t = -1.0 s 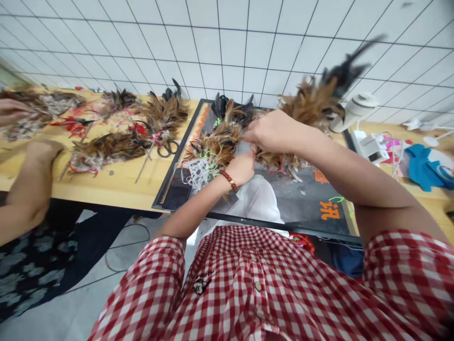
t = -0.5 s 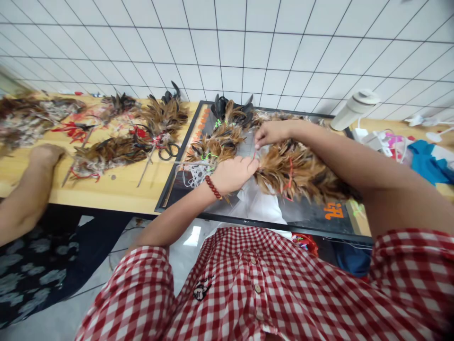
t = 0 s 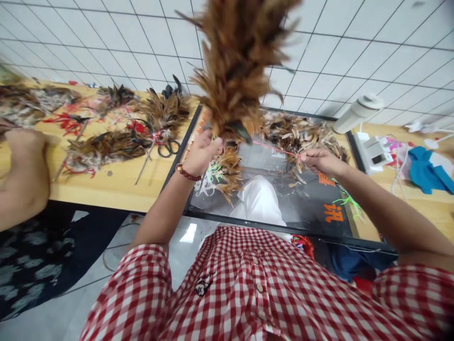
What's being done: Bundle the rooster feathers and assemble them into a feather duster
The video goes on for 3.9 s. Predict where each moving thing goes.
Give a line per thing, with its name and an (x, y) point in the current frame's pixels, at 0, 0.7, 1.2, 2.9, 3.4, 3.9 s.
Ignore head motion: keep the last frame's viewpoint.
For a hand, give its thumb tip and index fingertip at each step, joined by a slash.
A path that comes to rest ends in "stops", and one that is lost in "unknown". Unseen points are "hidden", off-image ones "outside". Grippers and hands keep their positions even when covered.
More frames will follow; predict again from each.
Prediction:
brown and black feather duster: (278, 144) (217, 85) (221, 82) hidden hidden (253, 72)
red binding string: (273, 149) (249, 193) (256, 184) (273, 179) (265, 183) (262, 185)
right hand: (297, 159)/(298, 164) (250, 185)/(247, 189) (263, 166)/(263, 168) (253, 146)/(253, 152) (245, 141)/(253, 149) (247, 142)/(265, 149)

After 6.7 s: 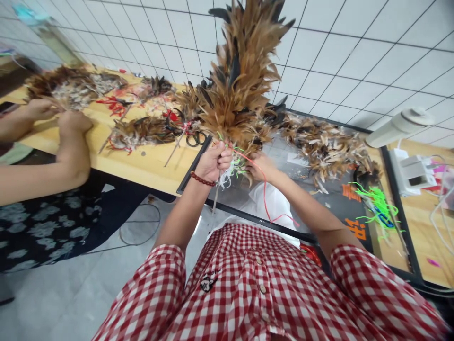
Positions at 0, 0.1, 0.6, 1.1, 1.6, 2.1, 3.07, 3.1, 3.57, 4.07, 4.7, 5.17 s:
brown and black feather duster: (243, 74) (246, 77) (266, 86) (268, 86) (277, 89) (299, 99) (320, 115) (328, 114) (336, 169) (313, 106) (273, 80) (290, 88)
red binding string: (265, 185) (269, 184) (272, 184) (272, 183) (274, 182) (272, 195) (272, 153) (272, 153) (273, 158) (305, 159) (264, 182) (271, 193)
small feather tuft: (245, 163) (254, 164) (288, 162) (292, 167) (299, 167) (274, 150) hidden hidden hidden hidden hidden hidden
small feather tuft with green tie: hidden hidden hidden hidden hidden hidden hidden hidden hidden hidden (287, 164) (270, 154)
left hand: (228, 139)/(230, 146) (234, 138)/(236, 146) (250, 138)/(251, 144) (252, 139)/(252, 145) (259, 139)/(260, 145) (273, 139)/(271, 153) (274, 165)/(273, 160) (275, 167)/(274, 163) (267, 178)/(273, 179) (253, 154)/(244, 158) (248, 140)/(252, 146) (264, 143)/(264, 150)
right hand: (247, 167)/(247, 168) (256, 163)/(255, 164) (281, 159)/(279, 158) (296, 164)/(293, 162) (304, 167)/(297, 168) (277, 147)/(266, 151) (275, 145)/(274, 150) (275, 143)/(273, 148) (274, 153)/(274, 155) unknown

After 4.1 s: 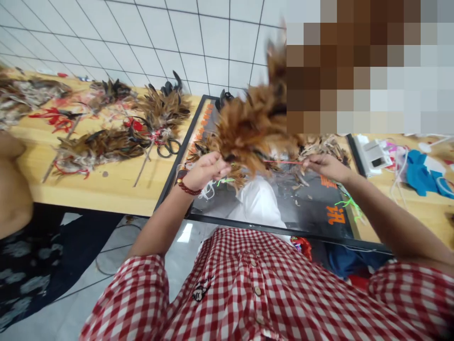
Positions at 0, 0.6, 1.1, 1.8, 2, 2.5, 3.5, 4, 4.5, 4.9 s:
brown and black feather duster: (284, 109) (241, 82) (259, 89) (264, 91) (270, 93) (262, 94) (315, 104) (218, 68) (227, 70) (244, 71)
red binding string: (284, 162) (248, 187) (256, 198) (257, 198) (258, 195) (259, 157) hidden (238, 174) (231, 181) (250, 172)
small feather tuft with green tie: hidden (268, 163) (249, 159) (246, 150) (247, 150) hidden hidden hidden hidden hidden
small feather tuft with green tie: hidden hidden hidden hidden hidden hidden hidden (234, 181) (230, 179) (277, 143)
left hand: (230, 164)/(223, 167) (225, 145)/(230, 152) (242, 147)/(243, 154) (256, 155)/(246, 162) (252, 154)/(245, 162) (240, 155)/(232, 158) (231, 166)/(225, 165) (210, 128)/(212, 139) (216, 133)/(221, 141) (233, 128)/(237, 135)

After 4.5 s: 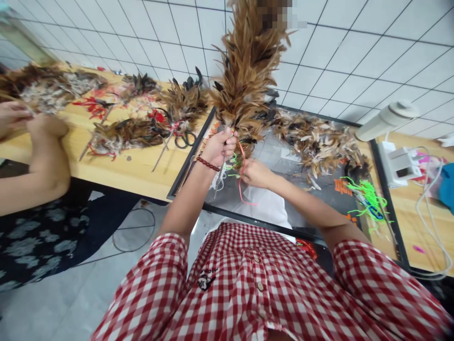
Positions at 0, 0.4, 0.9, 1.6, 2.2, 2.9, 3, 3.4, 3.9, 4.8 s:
brown and black feather duster: (248, 64) (265, 66) (293, 64) (278, 64) (329, 137) (327, 133) (303, 68) (275, 51) (199, 38) (250, 66)
red binding string: (241, 175) (261, 169) (267, 167) (270, 165) (263, 142) (286, 141) (290, 141) (284, 130) (273, 137) (257, 146)
small feather tuft with green tie: (240, 173) (292, 140) (264, 129) (257, 125) hidden hidden hidden hidden hidden hidden
left hand: (231, 127)/(235, 135) (248, 124)/(251, 131) (260, 125)/(261, 132) (263, 128)/(255, 135) (258, 152)/(262, 146) (237, 151)/(230, 146) (236, 136)/(226, 134) (245, 119)/(235, 127) (206, 93)/(205, 100) (237, 129)/(239, 137)
right hand: (244, 175)/(243, 177) (284, 141)/(281, 140) (263, 127)/(262, 127) (261, 139)/(261, 140) (257, 129)/(261, 127) unknown

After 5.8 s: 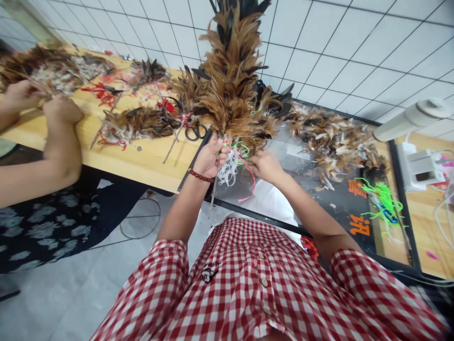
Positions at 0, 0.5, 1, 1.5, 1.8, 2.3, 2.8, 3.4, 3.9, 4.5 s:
brown and black feather duster: (234, 74) (272, 81) (287, 80) (284, 63) (309, 83) (335, 162) (329, 87) (282, 45) (216, 56) (238, 86)
red binding string: (253, 180) (267, 179) (272, 179) (269, 167) (266, 148) (266, 149) (268, 145) (271, 139) (258, 164) (254, 173)
small feather tuft with green tie: (250, 159) (258, 150) (262, 145) hidden hidden hidden hidden hidden hidden hidden
small feather tuft with green tie: hidden hidden hidden hidden hidden hidden hidden hidden (257, 151) (268, 149)
left hand: (223, 139)/(228, 144) (250, 126)/(254, 146) (264, 146)/(259, 153) (256, 137)/(253, 146) (258, 147)/(261, 151) (261, 168)/(266, 158) (248, 153)/(235, 159) (254, 122)/(255, 135) (231, 128)/(226, 142) (233, 141)/(237, 151)
right hand: (252, 166)/(250, 164) (263, 146)/(255, 150) (266, 137)/(258, 141) (266, 158)/(263, 163) (275, 145)/(272, 149) (265, 138)/(269, 139) (315, 146)/(314, 145) (273, 144)/(277, 151) (271, 179)/(268, 185) (274, 154)/(271, 154)

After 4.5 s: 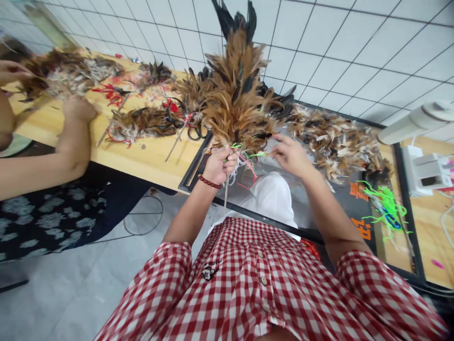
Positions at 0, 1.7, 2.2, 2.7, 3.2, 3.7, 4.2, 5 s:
brown and black feather duster: (237, 87) (336, 116) (336, 163) (300, 45) (270, 62) (295, 78) (277, 78) (290, 87)
red binding string: (252, 172) (261, 150) (264, 140) (268, 141) (273, 143) (274, 142) (271, 154) (283, 154)
left hand: (232, 141)/(235, 150) (259, 164)/(257, 159) (259, 174)/(260, 169) (265, 123)/(252, 136) (253, 126)/(250, 141) (261, 142)/(263, 150) (261, 134)/(264, 146) (275, 140)/(278, 151)
right hand: (273, 154)/(270, 154) (250, 132)/(255, 135) (263, 120)/(273, 108) (367, 134)/(356, 135) (276, 155)/(277, 146) (274, 135)/(275, 144) (279, 156)/(276, 164) (312, 149)/(289, 160)

